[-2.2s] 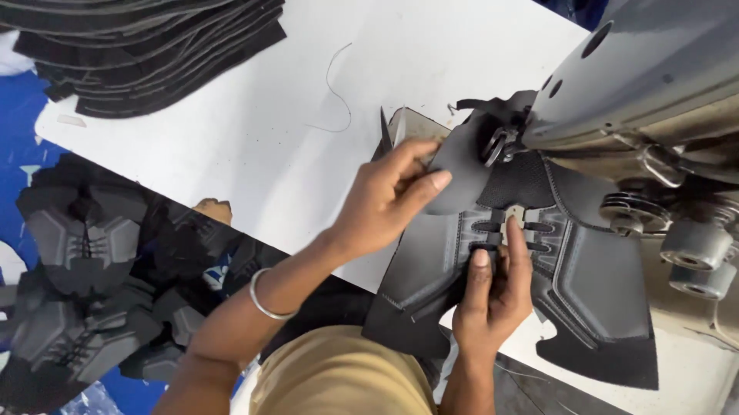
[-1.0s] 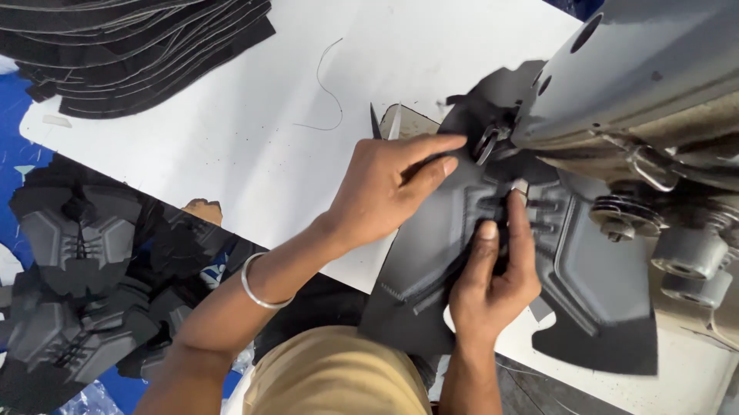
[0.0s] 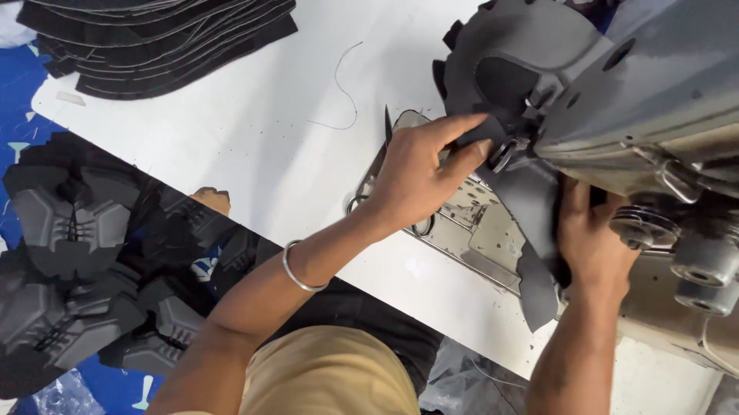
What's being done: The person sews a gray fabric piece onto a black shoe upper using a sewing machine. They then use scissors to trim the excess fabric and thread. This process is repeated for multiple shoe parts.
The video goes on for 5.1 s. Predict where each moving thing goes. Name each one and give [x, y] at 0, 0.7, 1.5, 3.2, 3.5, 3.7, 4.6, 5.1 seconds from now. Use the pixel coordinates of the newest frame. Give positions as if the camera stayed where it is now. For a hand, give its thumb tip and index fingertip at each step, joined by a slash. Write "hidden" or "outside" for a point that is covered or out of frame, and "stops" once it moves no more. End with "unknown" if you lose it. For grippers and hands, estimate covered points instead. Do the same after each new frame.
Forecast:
black shoe upper with gray toe piece: [525, 133] [554, 46] [542, 32] [514, 120] stops
black shoe upper: hidden hidden hidden hidden [277, 258] [505, 268] [453, 270] [345, 221]
curved gray fabric piece: hidden [543, 237] [548, 235] [588, 247] [662, 365] [652, 412] [408, 234] [295, 161]
left hand: [483, 147]/[484, 114] [462, 54]/outside [457, 46]/[459, 26] unknown
right hand: [576, 172]/[592, 162] [526, 243]/[558, 239] [529, 246]/[556, 244] [555, 263]/[562, 274] [613, 350]/[621, 342] [667, 413]/[674, 392] [410, 247]/[412, 247] [419, 268]/[422, 261]

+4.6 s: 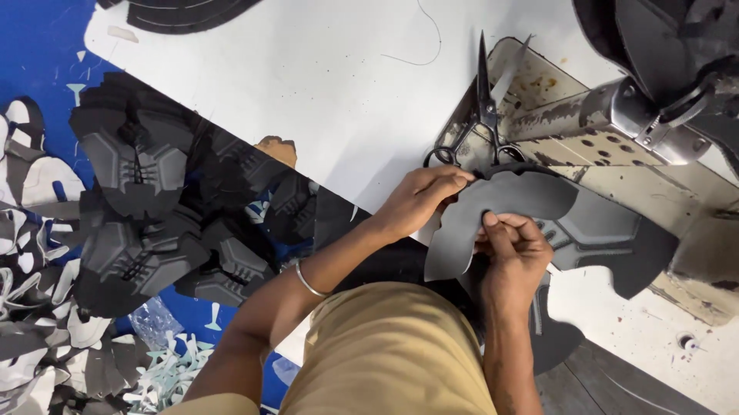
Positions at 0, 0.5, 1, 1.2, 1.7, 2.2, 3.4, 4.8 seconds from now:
black shoe upper: [554, 254] [419, 187] [350, 96] stops
curved gray fabric piece: [491, 202] [359, 112] [220, 113] [301, 113] [467, 171] [458, 174] [476, 189] [470, 202]
black metal scissors: [485, 115] [485, 115] [487, 148] [502, 230] [512, 324] [505, 319] [500, 330] [491, 312]
left hand: [458, 180]/[473, 184] [323, 162]/[318, 146] [220, 114]/[203, 102] [311, 133]/[304, 122] [463, 226]/[457, 169] [454, 227]/[437, 176] [452, 233]/[450, 180] [449, 239]/[453, 190]
right hand: [492, 217]/[494, 218] [505, 246]/[509, 238] [468, 205]/[501, 173] [501, 278]/[503, 245] [552, 411]/[471, 306] [545, 403]/[472, 303] [513, 398]/[477, 319] [511, 379]/[471, 303]

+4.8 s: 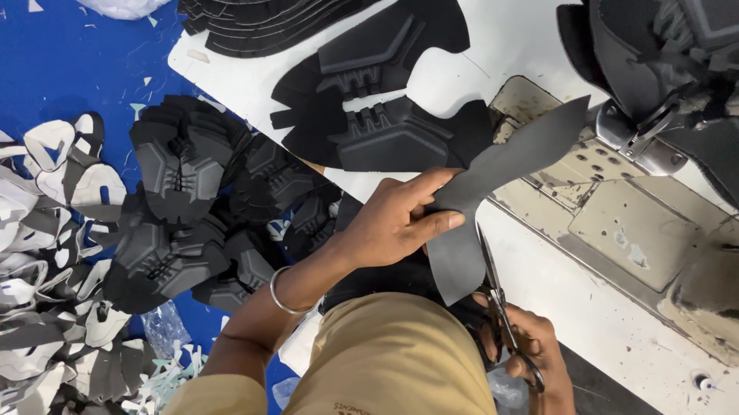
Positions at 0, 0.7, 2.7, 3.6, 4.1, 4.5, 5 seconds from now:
black shoe upper: [375, 98] [375, 98] [554, 219] [557, 209] [565, 215] [566, 275] [554, 294]
curved gray fabric piece: [479, 184] [464, 158] [704, 350] [490, 178] [489, 182] [490, 248] [493, 228]
black metal scissors: [498, 300] [515, 272] [705, 183] stops
left hand: [459, 218]/[465, 175] [454, 204]/[452, 166] [503, 185]/[484, 175] [461, 189]/[477, 178] [481, 181]/[476, 163] [464, 238]/[461, 223] [487, 227]/[487, 211]
right hand: [516, 367]/[480, 299] [498, 324]/[490, 280] [646, 351]/[656, 349] [486, 191]/[489, 197] [503, 208]/[507, 200] [600, 265]/[592, 234] [585, 253]/[586, 246]

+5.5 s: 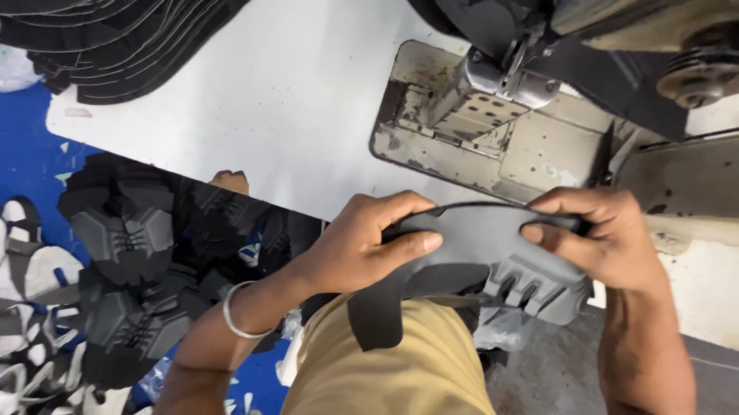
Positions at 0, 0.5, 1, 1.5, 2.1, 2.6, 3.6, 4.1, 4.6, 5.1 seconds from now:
black shoe upper with gray toe piece: [508, 23] [508, 23] [508, 23] [508, 23] [508, 23] [508, 23] [508, 23] outside outside hidden
black shoe upper: [514, 282] [508, 275] [475, 149] [482, 118] [479, 65] [502, 54] outside outside outside [510, 19]
curved gray fabric piece: [439, 236] [437, 238] [369, 132] [371, 107] [388, 120] [441, 127] [447, 129] [447, 129] [447, 129] [448, 139]
black metal scissors: [608, 159] [608, 159] [608, 159] [608, 159] [608, 159] [608, 159] [587, 199] [402, 148] [416, 172] [406, 110]
left hand: [435, 243]/[436, 223] [448, 246]/[467, 202] [433, 115]/[464, 81] [437, 85]/[469, 52] [439, 75]/[454, 28] [457, 82]/[460, 58] [377, 58]/[345, 8] [365, 63]/[356, 63] outside [450, 103]/[462, 82]
right hand: [528, 233]/[528, 219] [520, 235]/[520, 224] [562, 70]/[588, 46] [563, 56]/[576, 38] [431, 199]/[502, 128] [487, 177]/[497, 116] [566, 240]/[599, 212] [427, 181]/[430, 164] [442, 205]/[457, 166] [540, 139]/[575, 92]

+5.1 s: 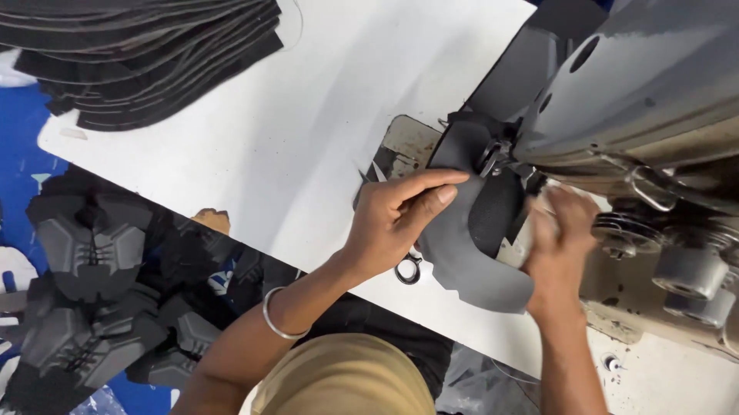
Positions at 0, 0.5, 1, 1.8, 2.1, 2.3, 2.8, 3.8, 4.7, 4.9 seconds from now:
black shoe upper: [520, 156] [505, 157] [515, 159] [526, 165] [520, 170] [528, 178] [527, 183] [523, 191] [538, 207] [538, 217]
curved gray fabric piece: [448, 236] [454, 218] [464, 218] [474, 202] [472, 202] [470, 204] [481, 194] [465, 195] stops
left hand: [450, 194]/[463, 176] [448, 197]/[459, 170] [470, 181]/[466, 152] [463, 211]/[459, 175] [457, 206]/[460, 182] [458, 195]/[463, 175] [450, 205]/[464, 188] [449, 217]/[457, 205] [444, 221]/[455, 202] [443, 216]/[457, 196]
right hand: [521, 230]/[556, 200] [528, 244]/[499, 198] [551, 264]/[509, 193] [535, 245]/[515, 181] [524, 262]/[511, 187] [511, 265]/[515, 194] [513, 269]/[518, 196] [486, 264]/[509, 180] [444, 263]/[512, 186] [451, 272]/[509, 189]

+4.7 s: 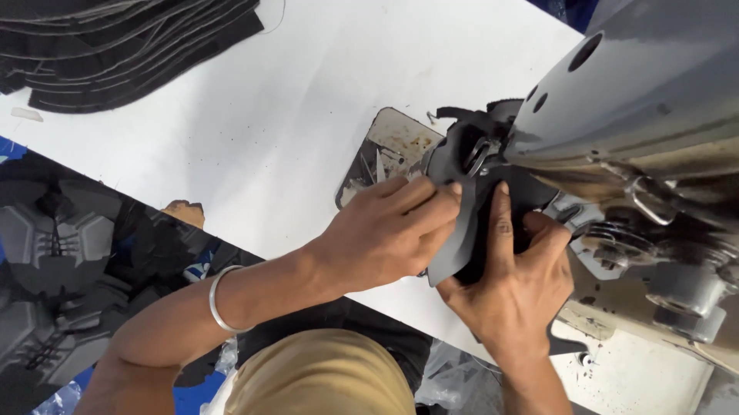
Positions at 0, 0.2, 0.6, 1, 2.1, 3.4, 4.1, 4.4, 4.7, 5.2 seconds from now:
black shoe upper: [531, 207] [533, 218] [538, 232] [533, 240] [503, 248] [496, 241] [506, 223] [510, 207] [501, 212] [500, 188]
curved gray fabric piece: [456, 190] [453, 190] [456, 179] [453, 181] [449, 173] [455, 167] [470, 132] [475, 99] [480, 76] [478, 52]
left hand: [435, 221]/[445, 202] [433, 216]/[447, 196] [433, 214]/[446, 192] [426, 211]/[441, 194] [424, 199]/[409, 200] [425, 206]/[443, 184] [438, 187]/[455, 165] [443, 177]/[455, 152] [443, 176]/[451, 147] [453, 172]/[465, 134]
right hand: [435, 265]/[504, 185] [442, 273]/[502, 189] [416, 251]/[510, 188] [402, 239]/[512, 191] [471, 264]/[502, 231] [467, 262]/[501, 230] [484, 243]/[515, 212] [512, 223]/[536, 186] [515, 227]/[546, 175] [547, 209]/[568, 180]

